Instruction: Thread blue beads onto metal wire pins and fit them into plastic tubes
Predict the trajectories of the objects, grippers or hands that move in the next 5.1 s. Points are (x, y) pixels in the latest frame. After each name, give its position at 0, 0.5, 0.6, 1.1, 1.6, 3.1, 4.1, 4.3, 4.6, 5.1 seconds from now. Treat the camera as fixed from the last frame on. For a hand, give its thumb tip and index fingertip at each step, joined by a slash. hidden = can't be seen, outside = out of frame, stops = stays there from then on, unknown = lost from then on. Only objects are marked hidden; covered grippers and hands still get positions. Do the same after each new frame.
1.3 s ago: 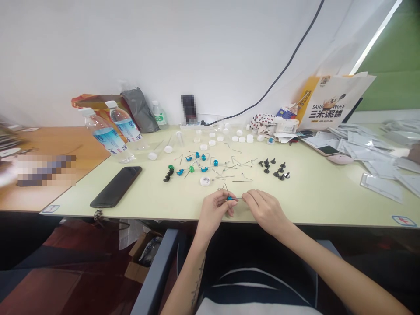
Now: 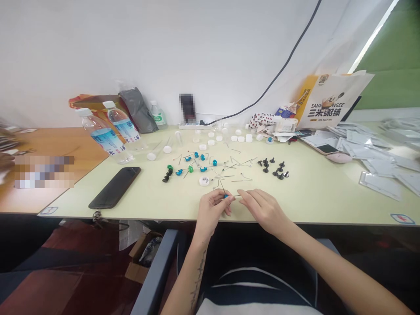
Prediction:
right hand: (245, 204)/(239, 193) (250, 203)/(239, 194) (251, 202)/(239, 194) (249, 204)/(239, 198) (249, 203)/(240, 198) (247, 204)/(239, 199) (247, 208)/(239, 201) (246, 208)/(239, 201) (247, 205)/(239, 198) (245, 205)/(238, 197)

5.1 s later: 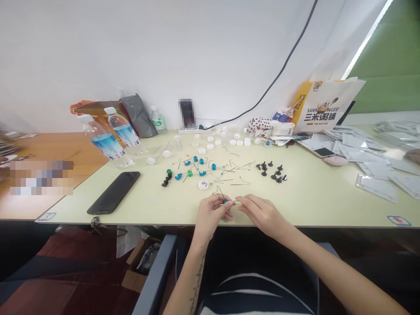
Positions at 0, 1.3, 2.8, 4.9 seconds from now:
blue bead with wire pin: (225, 201) (227, 203) (230, 196) (232, 196)
thin metal pin: (236, 202) (236, 205) (242, 197) (241, 191)
left hand: (234, 202)/(232, 203) (235, 207)/(234, 206) (232, 200)/(234, 194) unknown
right hand: (244, 209)/(237, 201) (247, 211)/(239, 206) (252, 197)/(245, 199) (252, 196)/(245, 195)

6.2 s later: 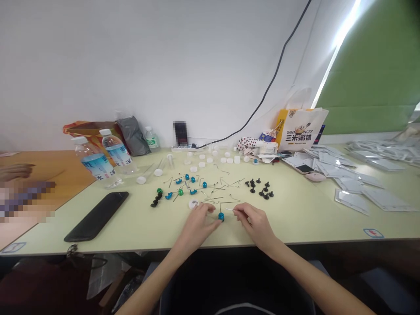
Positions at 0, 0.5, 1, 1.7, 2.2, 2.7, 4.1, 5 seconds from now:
thin metal pin: (230, 210) (227, 216) (228, 215) (228, 216) (228, 218) (226, 216) (234, 197) (211, 200)
clear plastic tube: hidden hidden hidden hidden hidden hidden (206, 150) (198, 216)
left hand: (217, 220)/(215, 212) (222, 218)/(223, 215) (225, 220)/(223, 218) (226, 221)/(223, 219) (226, 225)/(221, 223) (223, 219)/(219, 218) (211, 146)/(208, 143) (201, 216)/(197, 201)
right hand: (238, 212)/(235, 214) (235, 218)/(231, 219) (236, 218)/(231, 218) (237, 220)/(231, 219) (236, 223)/(230, 220) (236, 220)/(233, 222) (243, 203)/(239, 207) (220, 210)/(216, 204)

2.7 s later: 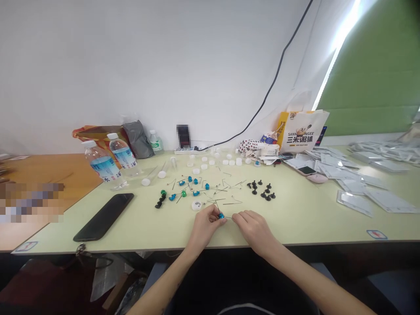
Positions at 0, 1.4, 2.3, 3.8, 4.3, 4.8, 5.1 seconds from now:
thin metal pin: (229, 217) (237, 198) (214, 201) hidden hidden hidden (229, 205)
clear plastic tube: hidden (209, 152) (202, 216) (206, 225) (209, 224) (210, 223) (211, 218)
left hand: (226, 220)/(222, 218) (214, 148)/(211, 145) (205, 216)/(201, 202) (218, 227)/(218, 213) (218, 228)/(218, 214) (218, 227)/(217, 213) (216, 225)/(214, 211)
right hand: (239, 221)/(235, 223) (245, 204)/(242, 207) (223, 211)/(220, 204) (233, 214)/(229, 220) (239, 213)/(231, 217) (233, 214)/(224, 215) (244, 206)/(238, 208)

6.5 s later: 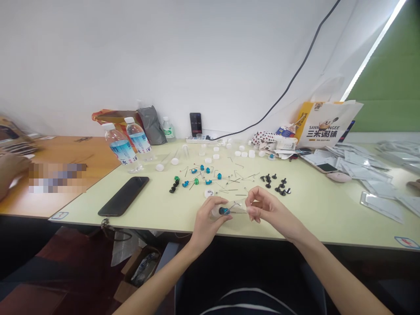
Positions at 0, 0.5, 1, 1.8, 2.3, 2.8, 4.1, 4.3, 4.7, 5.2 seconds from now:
thin metal pin: (240, 207) (238, 219) (236, 216) hidden hidden hidden hidden hidden hidden hidden
clear plastic tube: (228, 209) (236, 219) (234, 216) (223, 200) stops
white tube cap: hidden hidden hidden (246, 154) (246, 154) (245, 160) (223, 186) stops
left hand: (229, 215)/(228, 204) (228, 217)/(233, 210) (233, 221)/(232, 207) (230, 216)/(225, 201) (225, 210)/(226, 203) (227, 210)/(228, 201) (226, 209)/(231, 201) stops
right hand: (249, 209)/(251, 205) (247, 224)/(240, 220) (244, 215)/(242, 216) (254, 201)/(250, 202) (246, 157)/(247, 154) (241, 164)/(243, 160) (222, 189)/(215, 183) (222, 188)/(215, 182) (222, 189)/(217, 183) (226, 189)/(216, 183)

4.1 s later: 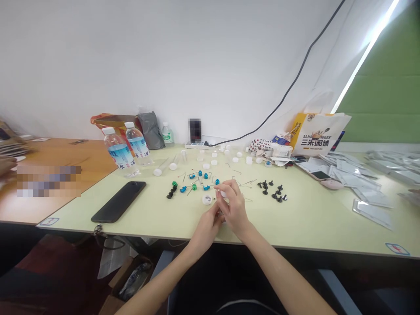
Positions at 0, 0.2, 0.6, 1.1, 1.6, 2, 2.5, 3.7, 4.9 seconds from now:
clear plastic tube: (222, 206) (222, 206) (223, 206) (224, 208) (224, 204) (226, 203) (225, 203) (288, 160) hidden
white tube cap: (222, 192) (222, 192) (223, 193) (224, 193) (225, 193) (227, 191) (227, 191) (290, 153) hidden
left hand: (225, 215)/(229, 207) (224, 216)/(229, 210) (224, 216)/(230, 210) (225, 216)/(230, 210) (225, 214)/(229, 210) (225, 213)/(230, 206) (226, 212)/(231, 205) (228, 222)/(227, 209) (228, 224)/(231, 221)
right hand: (221, 195)/(214, 189) (221, 194)/(214, 188) (221, 195)/(216, 189) (225, 195)/(215, 188) (227, 206)/(226, 188) (225, 207)/(222, 189) (225, 206)/(222, 188) (280, 160)/(290, 152) (245, 142)/(251, 142)

